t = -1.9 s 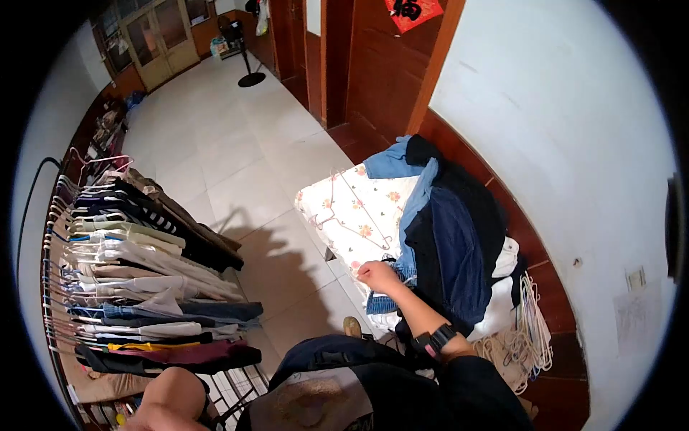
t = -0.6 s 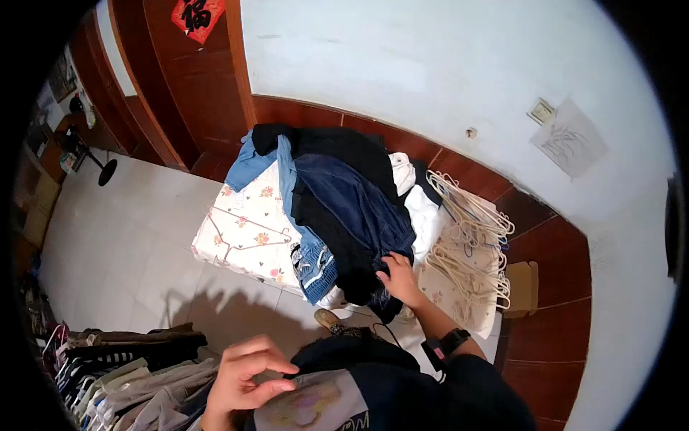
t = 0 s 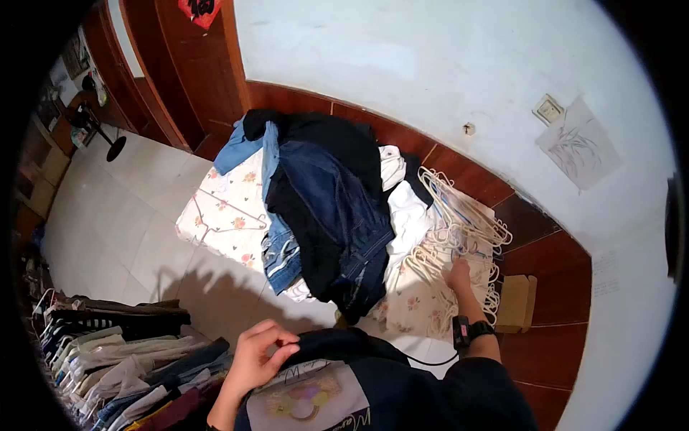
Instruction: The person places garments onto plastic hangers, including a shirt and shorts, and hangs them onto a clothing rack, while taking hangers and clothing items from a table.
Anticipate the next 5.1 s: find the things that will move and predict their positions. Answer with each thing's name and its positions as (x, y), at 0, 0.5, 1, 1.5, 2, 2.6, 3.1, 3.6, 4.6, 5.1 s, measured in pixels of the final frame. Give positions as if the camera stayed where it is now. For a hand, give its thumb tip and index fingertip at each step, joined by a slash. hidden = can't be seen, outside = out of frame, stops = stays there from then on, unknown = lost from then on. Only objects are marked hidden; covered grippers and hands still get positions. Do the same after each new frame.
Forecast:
bunch of plastic hangers: (461, 213) (461, 213) (467, 213) (464, 213) (469, 212) (455, 177) (248, 176) (194, 208) (214, 198) (203, 205)
left hand: (297, 346)/(293, 340) (428, 248)/(424, 247) (455, 208)/(448, 215) (454, 211)/(451, 216) (463, 209)/(464, 218) (452, 182)/(457, 188) (221, 189)/(228, 191) (173, 222)/(178, 217) (199, 229)/(191, 215) (283, 280)/(275, 253)
right hand: (442, 271)/(452, 259) (466, 245)/(461, 240) (480, 239)/(477, 224) (478, 235)/(476, 228) (484, 239)/(483, 232) (486, 207)/(486, 200) (273, 192)/(272, 187) (199, 226)/(199, 224) (345, 214)/(357, 195) (381, 225)/(389, 216)

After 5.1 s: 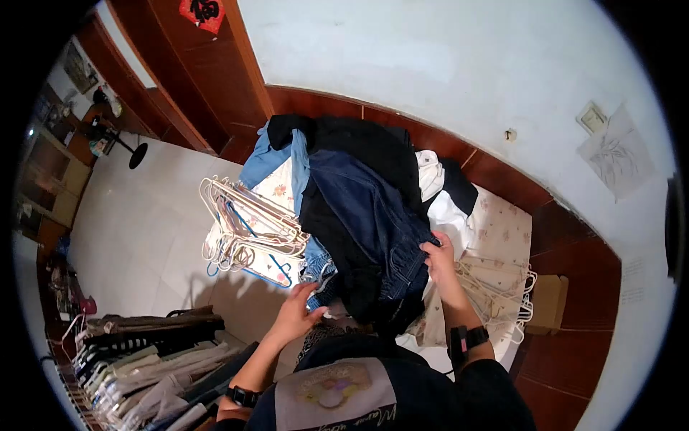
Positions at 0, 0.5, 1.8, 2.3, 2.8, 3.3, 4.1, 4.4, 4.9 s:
dark blue denim shorts: (371, 215) (354, 231) (256, 291) (199, 391) (216, 405) (210, 351) (206, 328) (202, 330) (225, 389)
left hand: (324, 309)/(313, 282) (361, 295)/(358, 274) outside/(168, 398) outside (169, 428)/(158, 419) (170, 376)/(158, 367) (162, 376)/(162, 372) (166, 389)/(156, 381) (196, 419)/(199, 409)
right hand: (421, 245)/(429, 234) (411, 251)/(401, 248) (313, 83)/(287, 86) outside/(154, 420) (182, 420)/(181, 396) (151, 360)/(133, 358) (182, 274)/(179, 270) (188, 255)/(192, 250) (253, 241)/(258, 234)

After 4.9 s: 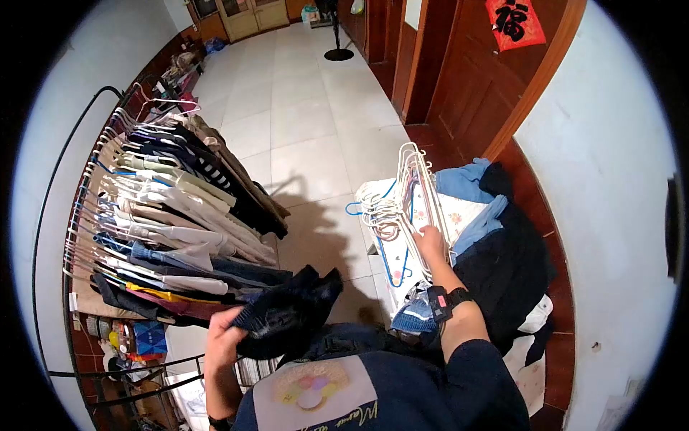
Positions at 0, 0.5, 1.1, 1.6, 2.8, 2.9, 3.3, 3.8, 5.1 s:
dark blue denim shorts: (285, 315) (295, 326) (301, 317) (277, 300) (235, 292) (234, 290) (231, 284) (219, 286) (236, 228)
white plastic hanger: hidden (431, 209) (498, 200) (498, 209) (275, 249) (273, 253) (286, 264) (283, 272) (275, 204)
left hand: (248, 327)/(260, 320) (264, 344)/(265, 341) (275, 336)/(266, 334) (235, 303)/(241, 287) (172, 262)/(165, 240) (168, 258)/(161, 236) (172, 251)/(163, 226) (178, 246)/(175, 227) (266, 275)/(266, 263)
right hand: (414, 233)/(420, 231) (424, 233)/(427, 235) (497, 220)/(493, 221) (511, 206)/(515, 196) (304, 249)/(281, 229) (319, 247)/(296, 229) (355, 262)/(333, 246) (339, 263)/(318, 245) (340, 172)/(311, 143)

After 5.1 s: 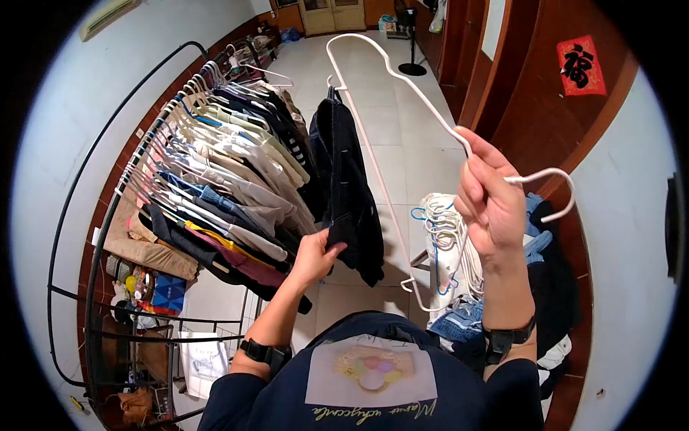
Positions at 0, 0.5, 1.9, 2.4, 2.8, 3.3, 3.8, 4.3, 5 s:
dark blue denim shorts: (344, 189) (348, 197) (329, 203) (350, 224) (353, 221) (358, 208) (369, 198) (367, 209) (355, 238)
white plastic hanger: (415, 167) (407, 172) (425, 172) (462, 182) (455, 232) (469, 151) (465, 142) (463, 131) (459, 184)
left hand: (343, 246)/(344, 236) (354, 267)/(363, 263) (341, 149)/(330, 121) (357, 158)/(369, 157) (332, 121)/(338, 114) (357, 109)/(351, 108) (269, 146)/(278, 138) (274, 153)/(285, 145) (309, 165)/(315, 173)
right hand: (475, 155)/(454, 129) (437, 123)/(428, 110) (481, 163)/(460, 140) (524, 179)/(503, 158) (486, 231)/(468, 221) (448, 188)/(452, 167) (474, 157)/(462, 147) (478, 148)/(465, 137) (475, 198)/(467, 175)

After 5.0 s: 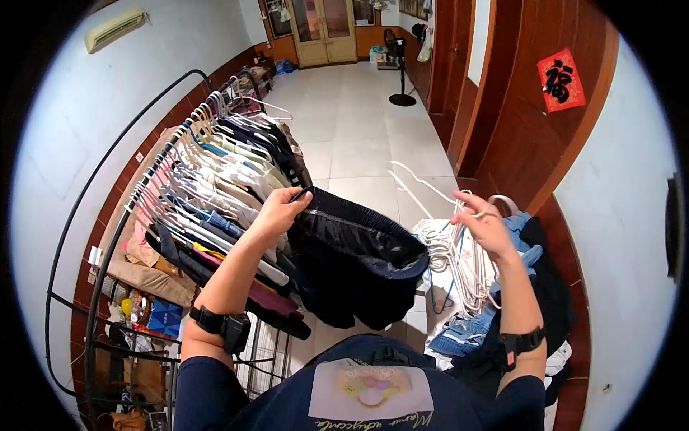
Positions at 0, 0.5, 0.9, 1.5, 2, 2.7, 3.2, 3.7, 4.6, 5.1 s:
dark blue denim shorts: (355, 259) (343, 259) (357, 247) (332, 233) (355, 243) (363, 231) (355, 239) (349, 250) (346, 274) (356, 261)
white plastic hanger: (447, 205) (413, 237) (417, 192) (381, 142) (350, 182) (355, 156) (344, 178) (363, 182) (359, 217) (359, 183)
left hand: (313, 193)/(318, 201) (343, 199)/(335, 197) (350, 178)/(348, 168) (299, 143)/(297, 135) (274, 185)/(274, 177) (269, 166)/(274, 171) (273, 190)/(273, 187) (279, 175)/(285, 176) (297, 271)/(289, 265) (348, 245)/(339, 242)
right hand: (462, 216)/(454, 196) (415, 223)/(400, 219) (422, 177)/(441, 151) (411, 268)/(410, 256) (461, 233)/(473, 222) (454, 173)/(457, 166) (469, 207)/(487, 188) (411, 186)/(427, 187) (407, 203)/(424, 203) (381, 165)/(391, 154)

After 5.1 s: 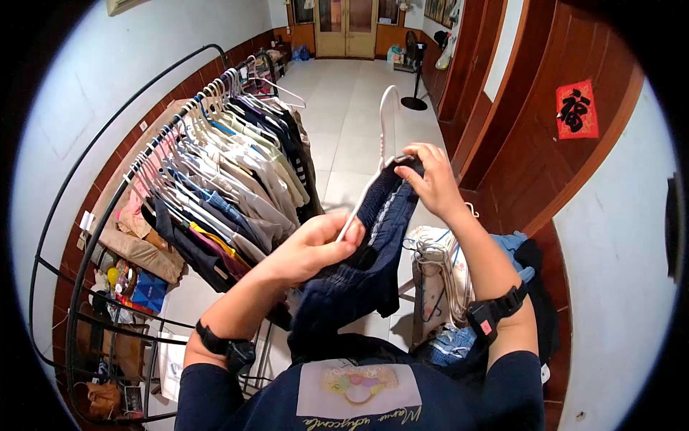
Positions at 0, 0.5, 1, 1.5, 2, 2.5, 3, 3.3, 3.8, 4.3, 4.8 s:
dark blue denim shorts: (361, 264) (380, 255) (420, 225) (407, 219) (380, 315) (258, 321) (174, 290) (165, 270) (178, 265) (179, 256) (223, 278)
white plastic hanger: (375, 185) (400, 179) (437, 152) (442, 150) (380, 278) (204, 279) (126, 238) (118, 218) (132, 219) (135, 215) (160, 225)
left hand: (359, 248)/(349, 243) (394, 225)/(394, 222) (360, 125)/(368, 83) (339, 121)/(336, 121) (302, 331)/(298, 314) (181, 307)/(177, 301) (133, 242)/(117, 235) (137, 233)/(127, 224) (156, 228)/(148, 226) (173, 230)/(163, 221) (212, 246)/(212, 239)
right hand: (397, 169)/(408, 159) (411, 190)/(408, 199) (474, 167)/(467, 178) (497, 213)/(497, 198) (476, 284)/(474, 269) (345, 294)/(317, 271) (192, 268)/(183, 250) (173, 250)/(172, 232) (183, 253)/(178, 234) (193, 255)/(192, 237) (239, 267)/(241, 259)

